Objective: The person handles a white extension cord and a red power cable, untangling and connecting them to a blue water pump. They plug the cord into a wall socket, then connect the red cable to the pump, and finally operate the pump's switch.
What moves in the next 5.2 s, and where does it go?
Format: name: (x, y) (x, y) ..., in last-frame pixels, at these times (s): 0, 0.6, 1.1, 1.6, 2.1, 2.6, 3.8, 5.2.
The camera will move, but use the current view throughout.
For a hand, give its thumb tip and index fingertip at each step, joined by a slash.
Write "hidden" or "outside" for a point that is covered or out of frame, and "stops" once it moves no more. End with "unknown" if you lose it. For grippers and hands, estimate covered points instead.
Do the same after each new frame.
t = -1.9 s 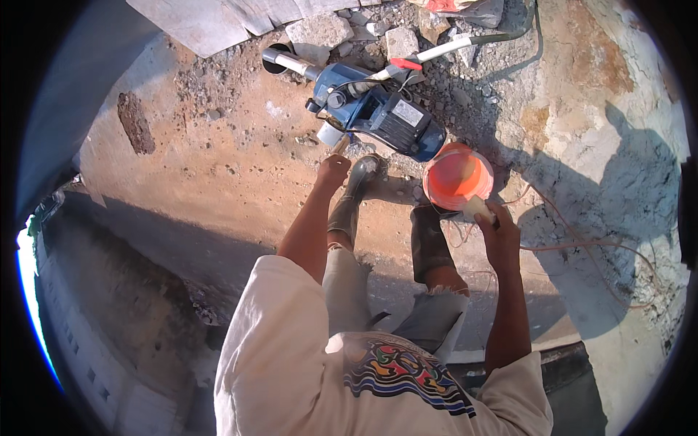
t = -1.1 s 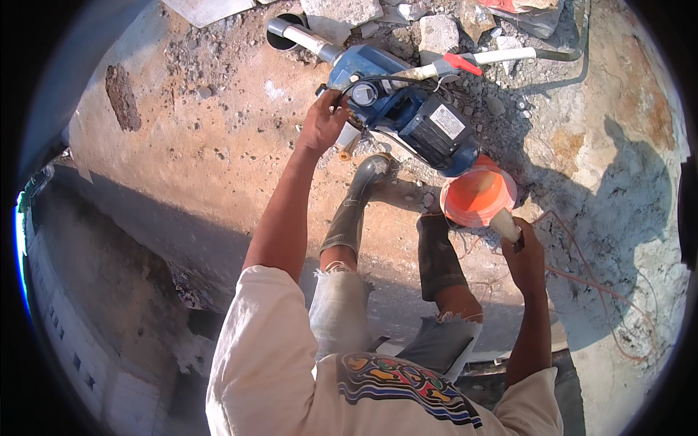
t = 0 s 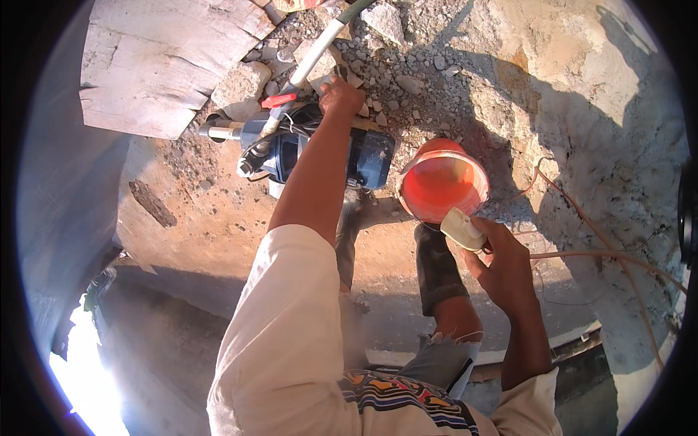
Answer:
white extension socket with orange cord: (462, 230) (473, 267) (458, 310) (453, 272) (462, 269) (457, 274) (439, 275) hidden
black pump plug with cord: (338, 78) (257, 263) (232, 299) (381, 273) (407, 292) (403, 299) (385, 287) hidden
left hand: (355, 87)/(334, 84) (218, 264)/(214, 238) (214, 327)/(234, 280) (393, 322)/(381, 232) (410, 315)/(403, 269) (397, 313)/(405, 280) (388, 310)/(385, 274) (414, 296)/(413, 269)
right hand: (463, 256)/(475, 223) (477, 294)/(496, 256) (471, 344)/(493, 288) (472, 301)/(476, 252) (480, 289)/(469, 241) (474, 286)/(457, 248) (446, 298)/(452, 245) (248, 181)/(267, 155)

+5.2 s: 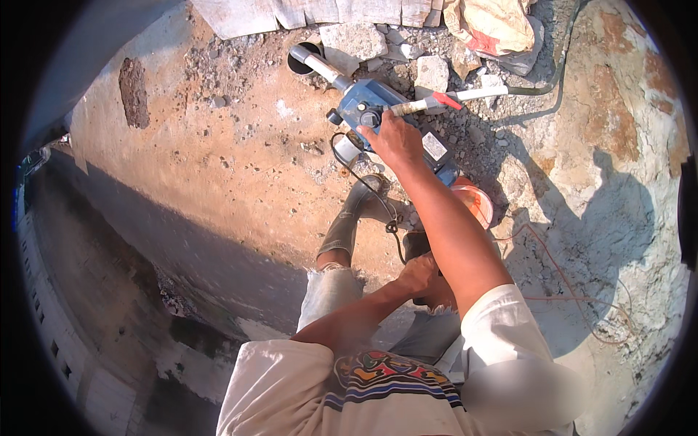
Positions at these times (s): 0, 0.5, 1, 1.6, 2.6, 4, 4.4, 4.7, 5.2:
right hand: (365, 130)/(391, 122) (367, 126)/(379, 118) (371, 124)/(389, 124) (373, 128)/(387, 119) (374, 130)/(375, 112) (377, 129)/(381, 112) (369, 125)/(372, 115) (375, 131)/(374, 120) (371, 129)/(368, 122)

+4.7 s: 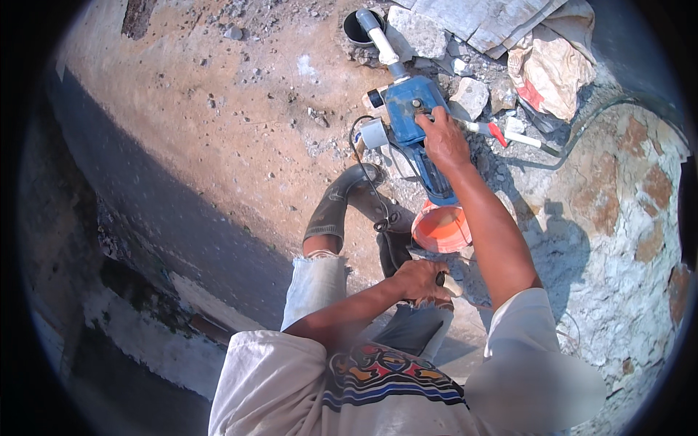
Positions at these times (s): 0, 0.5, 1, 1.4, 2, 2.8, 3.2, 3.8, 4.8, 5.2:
small grey pump cap: (430, 119) (425, 116) (428, 115) (427, 116) (481, 198) (427, 119) stops
left hand: (448, 299)/(444, 272) (449, 299)/(444, 274) (446, 299)/(443, 274) (444, 301)/(442, 275) (440, 300)/(435, 279) (437, 289)/(439, 270) (438, 288)/(439, 266) (438, 290)/(441, 269) stops
right hand: (423, 132)/(427, 120) (421, 128)/(420, 120) (415, 127)/(426, 117) (423, 126)/(419, 119) (488, 197)/(480, 186) (422, 127)/(428, 123) (422, 119)/(435, 122) (419, 124)/(436, 121) (430, 129)/(432, 121) (431, 129)/(433, 119)

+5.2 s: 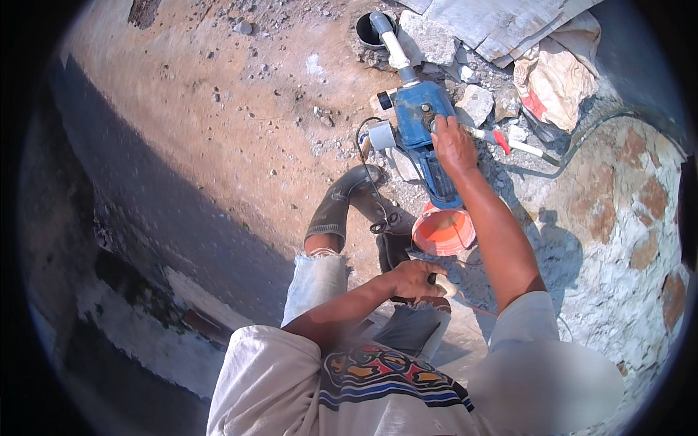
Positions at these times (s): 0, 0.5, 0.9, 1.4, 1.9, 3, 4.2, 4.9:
white extension socket with orange cord: (446, 286) (442, 277) (453, 254) hidden hidden hidden hidden hidden
black pump plug with cord: (432, 279) (429, 273) (426, 253) (412, 233) (417, 234) (420, 236) (422, 244) (422, 248)
left hand: (441, 295)/(440, 274) (438, 288)/(441, 266) (435, 262)/(435, 250) (423, 230)/(418, 230) (426, 232)/(421, 230) (429, 238)/(423, 235) (435, 248)/(432, 246) (435, 252)/(429, 247)
right hand: (438, 134)/(440, 125) (436, 134)/(448, 125) (434, 130)/(455, 125) (437, 136)/(456, 127) (439, 140)/(455, 119) (428, 133)/(450, 127) (424, 134)/(445, 127) (442, 138)/(445, 123)

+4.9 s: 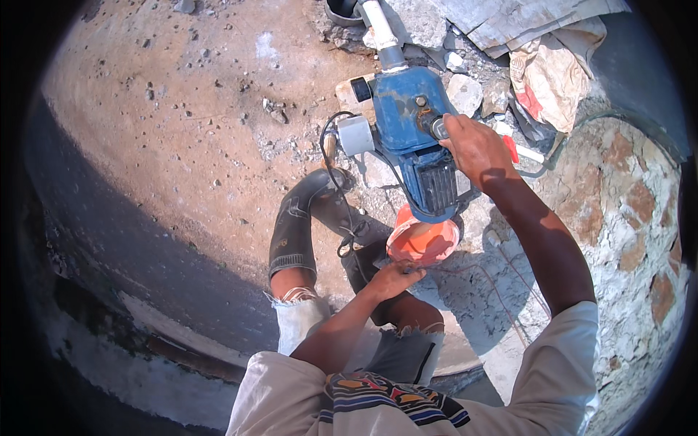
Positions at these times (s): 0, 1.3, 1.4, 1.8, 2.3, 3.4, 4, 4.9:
white extension socket with orange cord: hidden (516, 242) (513, 244) (504, 245) (529, 299) (518, 303) (502, 317) (508, 322)
black pump plug with cord: (406, 269) (394, 264) (394, 263) (448, 259) (527, 293) (503, 300) (482, 311) (481, 313)
left hand: (422, 274)/(412, 266) (397, 271)/(393, 259) (400, 271)/(394, 259) (459, 268)/(444, 247) (524, 307)/(527, 282) (499, 313)/(510, 291) (477, 321)/(490, 305) (479, 324)/(488, 306)
right hand: (444, 143)/(449, 124) (482, 244)/(493, 236) (493, 242)/(499, 237) (490, 248)/(493, 239) (520, 305)/(517, 282) (515, 302)/(502, 288) (501, 315)/(486, 304) (505, 319)/(492, 306)

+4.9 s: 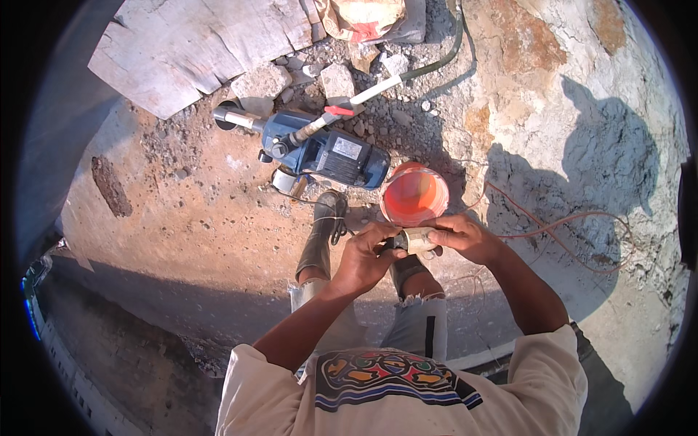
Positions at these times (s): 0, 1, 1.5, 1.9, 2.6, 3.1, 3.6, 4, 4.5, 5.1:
white extension socket with orange cord: (419, 240) (424, 206) (432, 132) (434, 143) (438, 162) stops
black pump plug with cord: (394, 243) (404, 209) hidden hidden hidden hidden hidden hidden hidden hidden
left hand: (402, 254)/(399, 233) (401, 225)/(391, 198) (334, 307)/(320, 286) (334, 298)/(319, 282) (335, 298)/(320, 283) (333, 296)/(318, 281) (312, 291)/(302, 277) (260, 304)/(259, 293) (288, 329)/(286, 326) (305, 343)/(303, 339)
right hand: (430, 236)/(417, 230) (434, 202)/(428, 204) (445, 124)/(444, 130) (385, 118)/(396, 113) (339, 111)/(344, 107) (341, 125)/(346, 106) (462, 308)/(467, 304) (417, 344)/(419, 336) (418, 387)/(420, 378) (410, 387)/(411, 379)

